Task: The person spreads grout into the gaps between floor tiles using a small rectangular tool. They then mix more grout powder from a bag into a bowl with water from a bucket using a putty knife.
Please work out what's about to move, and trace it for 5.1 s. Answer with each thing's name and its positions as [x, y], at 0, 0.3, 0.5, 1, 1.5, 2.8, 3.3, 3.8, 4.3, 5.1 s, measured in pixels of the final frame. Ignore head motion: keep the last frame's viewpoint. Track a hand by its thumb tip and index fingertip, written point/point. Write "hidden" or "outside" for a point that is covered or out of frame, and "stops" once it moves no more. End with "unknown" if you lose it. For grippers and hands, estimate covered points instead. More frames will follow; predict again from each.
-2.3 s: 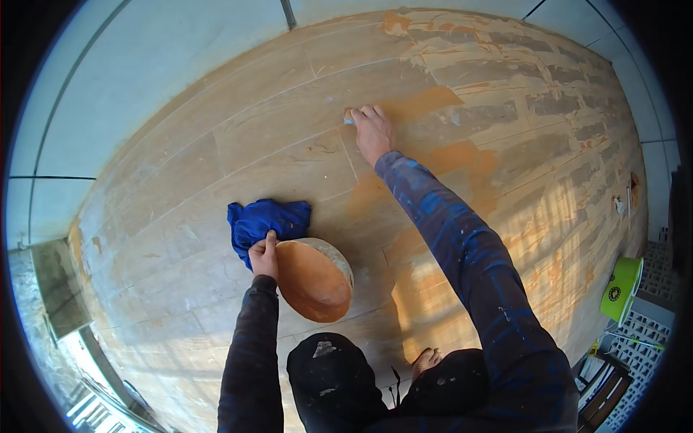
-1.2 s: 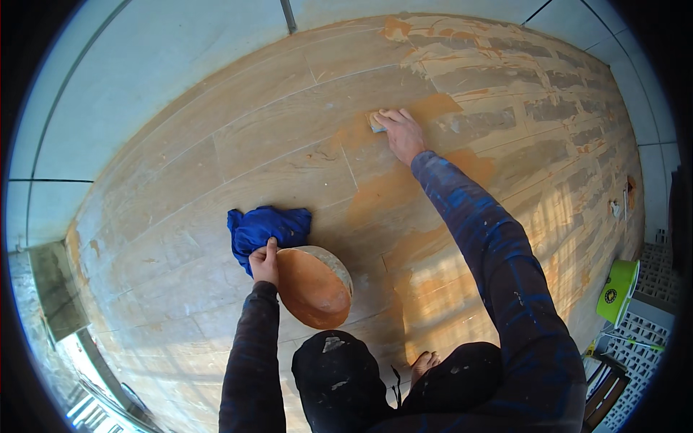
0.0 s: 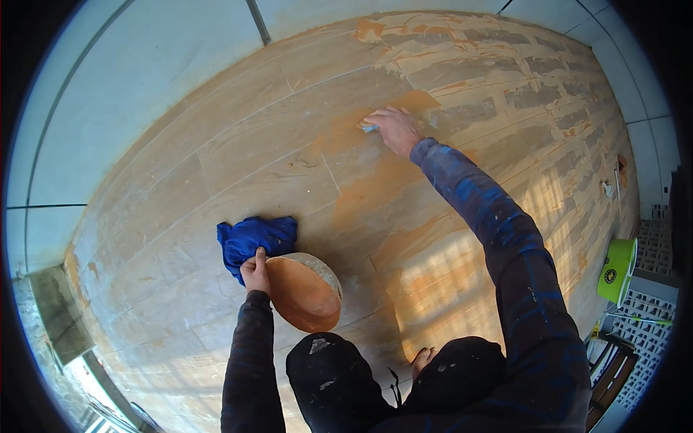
small rectangular grout spreader: [368, 127] [357, 131] [357, 113] [375, 112] [318, 152] [391, 98] [403, 67] [398, 76] [412, 95] [403, 74]
right hand: [380, 134]/[367, 129] [368, 136]/[359, 130] [366, 120]/[365, 115] [385, 120]/[378, 109] [337, 152]/[334, 147] [404, 104]/[400, 97] [414, 70]/[405, 63] [411, 84]/[408, 76] [422, 94]/[415, 88] [412, 76]/[410, 71]

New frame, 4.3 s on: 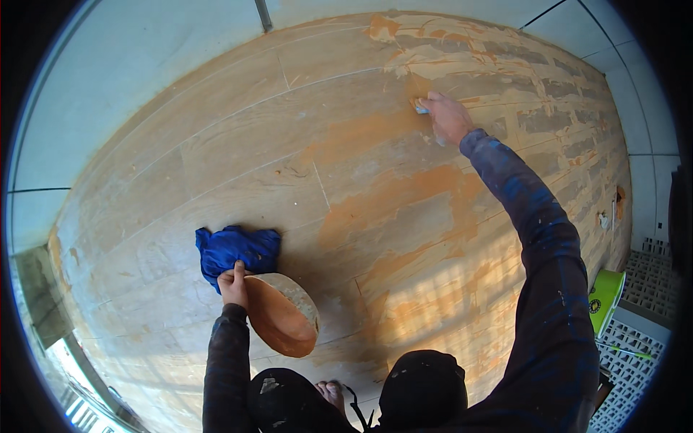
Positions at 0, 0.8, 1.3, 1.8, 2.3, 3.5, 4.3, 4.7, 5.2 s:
round grout bowl: [281, 314] [280, 316] [287, 313] [288, 312] [284, 316] [282, 311] [243, 347] hidden hidden
blue cloth: [237, 250] [237, 251] [236, 250] [236, 251] [237, 250] [237, 249] [260, 288] hidden hidden
small rectangular grout spreader: [420, 105] [413, 80] [419, 72] [439, 131] [401, 75] [448, 107] [461, 388] outside hidden
left hand: [238, 260]/[248, 276] [236, 260]/[246, 275] [242, 260]/[252, 274] [243, 258]/[253, 273] [240, 262]/[249, 278] [239, 256]/[248, 271] [211, 309]/[218, 309] unknown
right hand: [432, 106]/[425, 98] [422, 84]/[421, 78] [428, 80]/[427, 77] [448, 125]/[446, 120] [410, 83]/[410, 81] [444, 122]/[441, 118] [458, 388]/[455, 392] outside unknown

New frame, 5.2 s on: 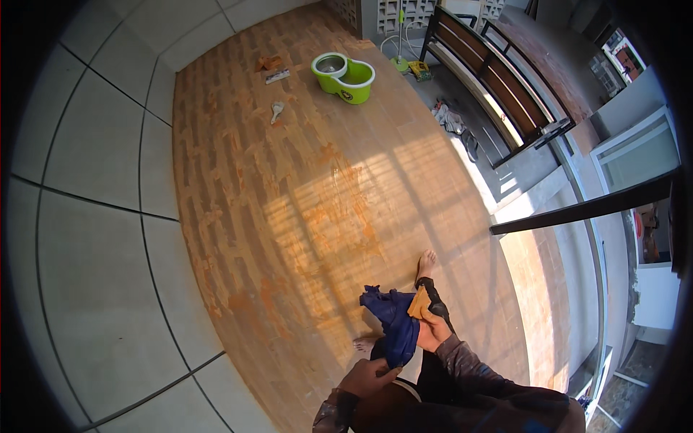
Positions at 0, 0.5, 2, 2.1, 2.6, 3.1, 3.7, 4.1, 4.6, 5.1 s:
round grout bowl: [390, 405] [364, 306] [349, 64] [354, 69] [365, 52] [406, 26] [366, 43] [367, 74] [378, 148] [392, 179]
blue cloth: [394, 323] [466, 223] [409, 30] [403, 29] [354, 27] [285, 51] [286, 66] stops
small rectangular grout spreader: [419, 304] [515, 169] outside outside outside [280, 11] [357, 30] [375, 66] [329, 140] [358, 159]
left hand: [398, 371]/[384, 375] [327, 288]/[331, 296] [331, 62]/[335, 74] [338, 68]/[343, 81] [362, 52]/[368, 60] [423, 15]/[427, 27] [378, 33]/[382, 43] [383, 68]/[387, 79] [385, 139]/[393, 146] [397, 169]/[405, 174]
right hand: [423, 310]/[404, 307] [519, 170]/[500, 167] outside outside outside [283, 9]/[281, 12] [355, 26]/[354, 30] [373, 61]/[368, 62] [330, 138]/[326, 142] [357, 157]/[352, 159]

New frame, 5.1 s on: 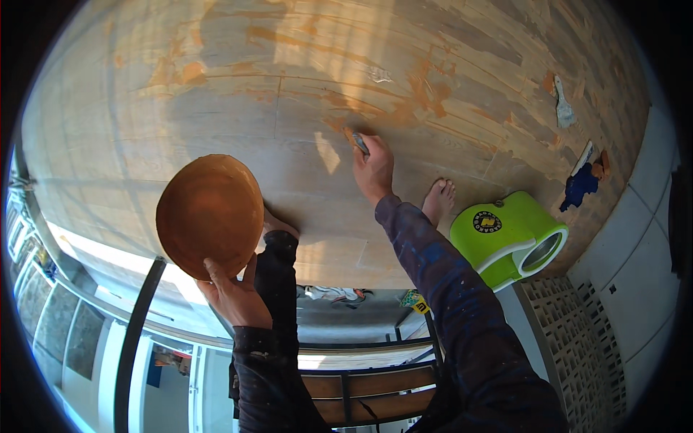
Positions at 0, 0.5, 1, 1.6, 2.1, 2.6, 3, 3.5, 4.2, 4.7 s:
round grout bowl: [210, 216] [184, 205] [164, 198] [164, 201] [171, 196] [181, 207] [181, 205] [198, 187] [204, 175] [221, 182]
small rectangular grout spreader: [356, 141] [281, 94] [272, 104] [279, 147] [291, 158] [310, 145] [278, 175] [331, 171] [506, 159] [503, 147]
left hand: [207, 259]/[206, 252] [173, 245]/[181, 238] [156, 238]/[169, 232] [157, 241]/[170, 232] [161, 239]/[169, 229] [172, 256]/[185, 244] [172, 255]/[179, 242] [184, 237]/[193, 230] [185, 224]/[186, 214] [207, 233]/[203, 222]
right hand: [365, 143]/[367, 131] [294, 109]/[294, 94] [277, 117]/[274, 105] [281, 157]/[272, 145] [299, 162]/[290, 151] [321, 152]/[316, 145] [280, 171]/[276, 160] [345, 180]/[339, 170] [503, 168]/[508, 159] [495, 164]/[501, 154]

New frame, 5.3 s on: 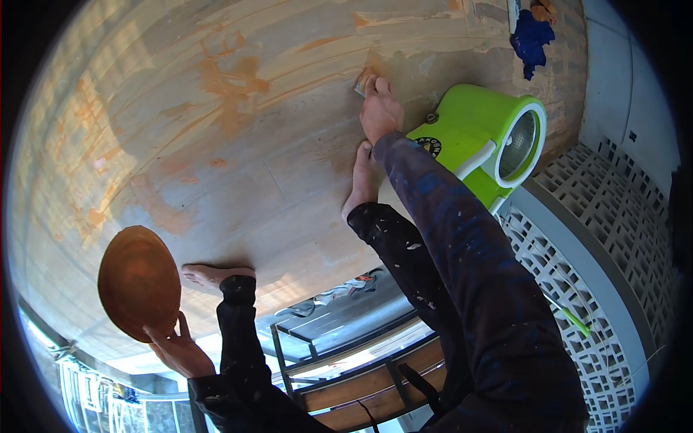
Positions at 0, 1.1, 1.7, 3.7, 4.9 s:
round grout bowl: [139, 284] [149, 267] [151, 264] [46, 225] [103, 238]
small rectangular grout spreader: [365, 82] [373, 101] [400, 112] [299, 155] [232, 203]
left hand: [145, 329]/[152, 319] [150, 314]/[157, 304] [150, 314]/[156, 302] [42, 291]/[43, 262] [80, 286]/[70, 263]
right hand: [375, 97]/[373, 78] [376, 123]/[378, 103] [400, 121]/[401, 106] [320, 152]/[319, 133] [241, 206]/[234, 187]

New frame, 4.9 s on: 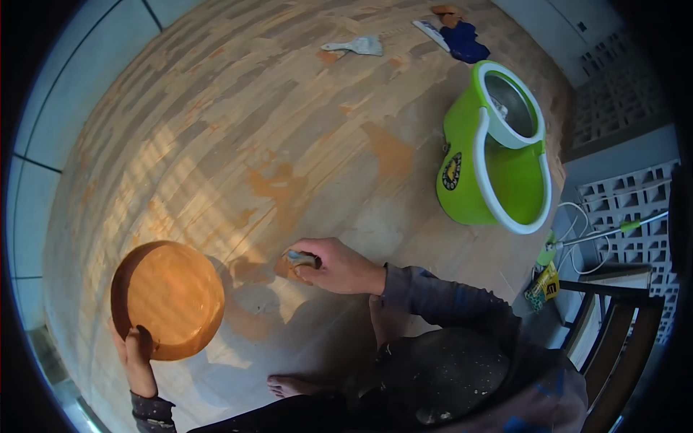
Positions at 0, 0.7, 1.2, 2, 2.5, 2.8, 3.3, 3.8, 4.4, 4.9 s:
round grout bowl: [168, 300] [174, 311] [227, 295] [402, 209] [419, 224] [391, 233] [310, 236] [292, 274] [310, 282] [277, 253]
small rectangular grout spreader: [295, 264] [346, 231] [391, 259] hidden hidden hidden [375, 257] stops
white putty knife: [357, 45] [357, 45] [357, 45] [357, 45] [357, 45] [357, 45] [357, 45] [350, 44] [368, 77] [368, 77]
small rectangular grout spreader: [329, 56] [329, 56] [329, 56] [329, 56] [329, 56] [329, 56] [329, 56] [329, 56] [338, 54] [306, 47]
left hand: [131, 327]/[128, 310] [149, 351]/[136, 313] [160, 294]/[185, 276] [342, 201]/[362, 202] [370, 215]/[381, 215] [332, 230]/[354, 225] [253, 245]/[271, 231] [239, 287]/[255, 269] [255, 303]/[274, 288] [236, 290]/[251, 270]
right hand: [304, 268]/[295, 255] [357, 236]/[347, 223] [498, 162]/[492, 164] [476, 155]/[474, 166] [435, 212]/[430, 213] [430, 220]/[425, 215] [379, 258]/[378, 237] [354, 56]/[352, 46] [358, 51]/[346, 45] [315, 50]/[317, 49]

